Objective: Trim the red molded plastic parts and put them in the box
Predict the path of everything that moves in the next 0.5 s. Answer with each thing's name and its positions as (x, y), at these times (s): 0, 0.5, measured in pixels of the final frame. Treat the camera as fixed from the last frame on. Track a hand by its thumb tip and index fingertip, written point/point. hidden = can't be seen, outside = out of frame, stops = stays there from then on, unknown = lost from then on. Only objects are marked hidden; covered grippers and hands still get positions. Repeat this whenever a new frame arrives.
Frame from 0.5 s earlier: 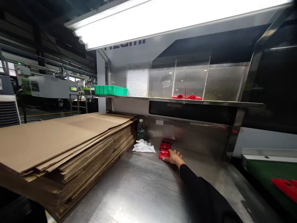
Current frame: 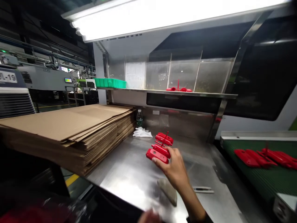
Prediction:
pair of red plastic parts joined by a sprue: (160, 149) outside
right hand: (154, 160)/(163, 150) outside

